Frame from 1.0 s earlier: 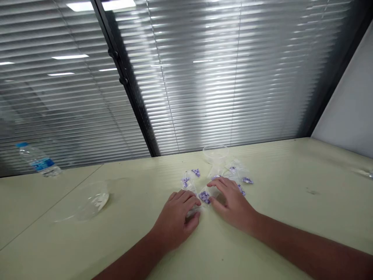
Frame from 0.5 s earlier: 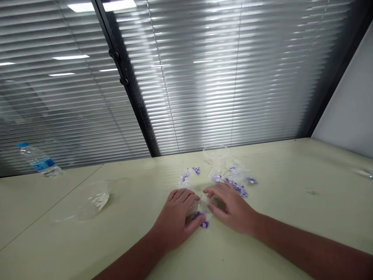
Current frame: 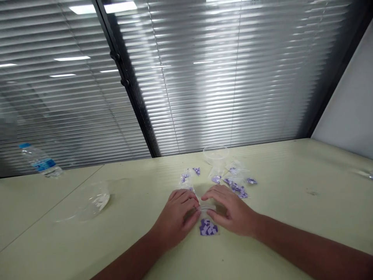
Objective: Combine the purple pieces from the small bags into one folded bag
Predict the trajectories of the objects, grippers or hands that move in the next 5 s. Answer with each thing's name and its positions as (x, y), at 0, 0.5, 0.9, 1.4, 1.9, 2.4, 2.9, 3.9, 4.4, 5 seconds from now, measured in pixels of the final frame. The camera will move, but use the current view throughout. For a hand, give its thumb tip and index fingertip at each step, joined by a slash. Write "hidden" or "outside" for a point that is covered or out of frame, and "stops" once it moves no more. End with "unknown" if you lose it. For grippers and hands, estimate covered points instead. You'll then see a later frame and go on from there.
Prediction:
small zip bag of purple pieces: (208, 222) (211, 233) (212, 234) (204, 224) (203, 230) (201, 234) (193, 238) (185, 251) (181, 258) (173, 260)
small zip bag of pale purple pieces: (216, 177) (216, 177) (216, 177) (216, 177) (216, 177) (216, 177) (214, 183) (215, 226) (209, 231) (200, 224)
left hand: (198, 212)/(200, 212) (201, 215)/(201, 220) (201, 219)/(203, 222) (196, 211)/(196, 215) (198, 214)/(198, 218) (197, 214)/(196, 219) (195, 214)/(203, 203) (201, 212)/(200, 215) (200, 214)/(201, 218) (190, 210)/(192, 211)
right hand: (210, 213)/(203, 204) (212, 219)/(212, 217) (212, 220)/(213, 221) (210, 212)/(212, 213) (207, 214)/(210, 214) (209, 207)/(204, 192) (211, 203)/(207, 192) (209, 213)/(210, 209) (207, 216)/(210, 216) (215, 196)/(213, 187)

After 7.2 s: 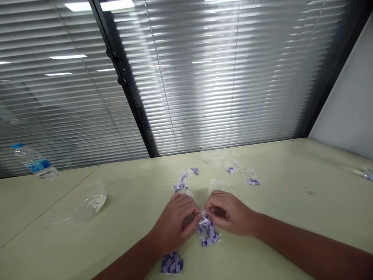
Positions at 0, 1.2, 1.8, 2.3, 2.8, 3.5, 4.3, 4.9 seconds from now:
fuller zip bag of purple pieces: (208, 231) (200, 228) (203, 250) (200, 258) stops
small zip bag of purple pieces: (217, 186) (217, 186) (208, 193) (205, 205) (211, 220) (210, 227) (201, 214) (198, 217)
zip bag with a few purple pieces: (232, 168) (232, 168) (232, 168) (232, 168) (232, 168) (232, 168) (229, 170) (204, 198)
zip bag with a few purple pieces: (251, 178) (251, 178) (251, 178) (251, 178) (251, 178) (251, 178) (250, 179) (223, 192)
left hand: (199, 215)/(197, 221) (197, 211)/(196, 215) (200, 219)/(198, 215) (191, 202)/(192, 193) (197, 211)/(198, 214) (199, 215)/(200, 219) (190, 203)/(192, 203) (195, 208)/(199, 189)
right hand: (210, 215)/(211, 216) (208, 211)/(212, 214) (209, 198)/(215, 177) (208, 207)/(213, 205) (209, 210)/(209, 211) (207, 213)/(207, 216) (218, 187)/(219, 177) (215, 190)/(213, 179)

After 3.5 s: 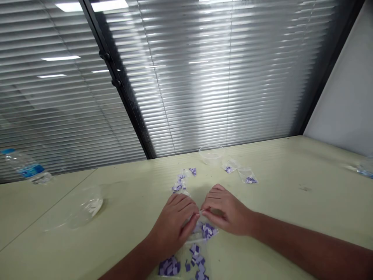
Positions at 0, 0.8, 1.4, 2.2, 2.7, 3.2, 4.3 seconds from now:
small zip bag of purple pieces: (207, 228) (198, 215) (196, 218) (193, 228) stops
zip bag with a few purple pieces: (230, 167) (226, 170) (201, 198) (206, 201) (209, 214) (209, 223) (209, 223)
zip bag with a few purple pieces: (249, 177) (247, 178) (221, 192) (216, 211) (211, 217) (211, 225) (210, 224)
left hand: (197, 216)/(198, 220) (188, 204)/(190, 204) (193, 209)/(197, 190) (192, 211)/(203, 201) (197, 211)/(194, 195) (200, 214)/(204, 214) (200, 211)/(201, 216)
right hand: (204, 214)/(205, 216) (216, 187)/(217, 177) (213, 190)/(211, 179) (210, 197)/(212, 194) (208, 203)/(216, 206) (205, 213)/(212, 213) (206, 210)/(213, 212)

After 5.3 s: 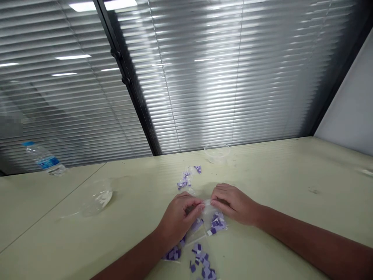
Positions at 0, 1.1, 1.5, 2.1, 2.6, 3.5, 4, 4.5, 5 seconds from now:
zip bag with a few purple pieces: (216, 220) (216, 225) (216, 222) (215, 226) (214, 225) (208, 217) (208, 215) (212, 222) (212, 223)
zip bag with a few purple pieces: (217, 221) (217, 225) (217, 223) (217, 226) (215, 226) (209, 218) (210, 216) (213, 223) (213, 224)
left hand: (204, 204)/(205, 212) (205, 208)/(207, 211) (204, 206)/(206, 210) (204, 210)/(203, 215) (205, 209)/(203, 216) (200, 203)/(197, 209) (198, 203)/(194, 209) (201, 209)/(200, 212) (203, 208)/(202, 212)
right hand: (211, 203)/(216, 207) (210, 209)/(215, 211) (210, 207)/(212, 209) (209, 210)/(215, 215) (209, 209)/(215, 212) (212, 203)/(218, 208) (213, 199)/(215, 204) (214, 207)/(216, 207) (209, 208)/(217, 212)

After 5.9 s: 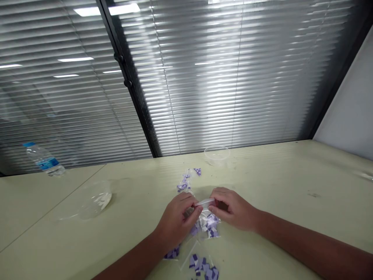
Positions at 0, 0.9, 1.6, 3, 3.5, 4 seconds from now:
zip bag with a few purple pieces: (209, 220) (216, 224) (216, 227) (208, 213) (211, 206) (211, 207)
zip bag with a few purple pieces: (210, 222) (217, 225) (218, 229) (210, 214) (212, 207) (211, 209)
left hand: (200, 207)/(197, 215) (202, 211)/(201, 215) (202, 213)/(201, 218) (196, 203)/(197, 203) (189, 200)/(189, 200) (193, 208)/(190, 209)
right hand: (211, 208)/(219, 211) (215, 213)/(218, 214) (210, 211)/(212, 214) (214, 205)/(216, 207) (217, 198)/(220, 202) (215, 200)/(218, 203)

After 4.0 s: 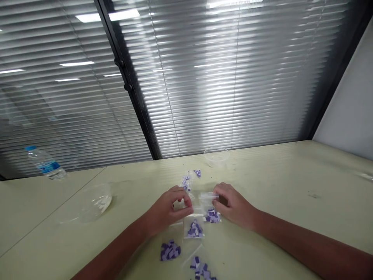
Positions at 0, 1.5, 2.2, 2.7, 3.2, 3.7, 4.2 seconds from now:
small zip bag of purple pieces: (171, 247) (193, 224) (203, 217) (210, 194) (212, 211) (211, 219) (211, 205)
small zip bag of pale purple pieces: (194, 226) (207, 202) (205, 216) (211, 194) (212, 212) (211, 220) (210, 206)
fuller zip bag of purple pieces: (200, 265) (200, 265) (200, 265) (202, 262) (212, 225) (211, 222) (210, 207)
small zip bag of purple pieces: (194, 226) (207, 202) (205, 216) (211, 194) (212, 212) (211, 220) (210, 206)
zip bag with a few purple pieces: (211, 209) (207, 202) (205, 216) (211, 194) (212, 212) (211, 220) (210, 206)
zip bag with a few purple pieces: (212, 211) (208, 203) (205, 216) (211, 194) (212, 212) (211, 220) (210, 206)
left hand: (193, 211)/(190, 211) (195, 212)/(184, 209) (201, 210)/(188, 210) (204, 273)/(207, 237) (204, 228)/(200, 221) (195, 223)/(197, 212) (183, 194)/(185, 183)
right hand: (215, 202)/(219, 205) (211, 199)/(217, 206) (209, 213)/(212, 212) (215, 190)/(213, 195) (213, 204)/(218, 211) (213, 215)/(215, 215) (213, 200)/(218, 207)

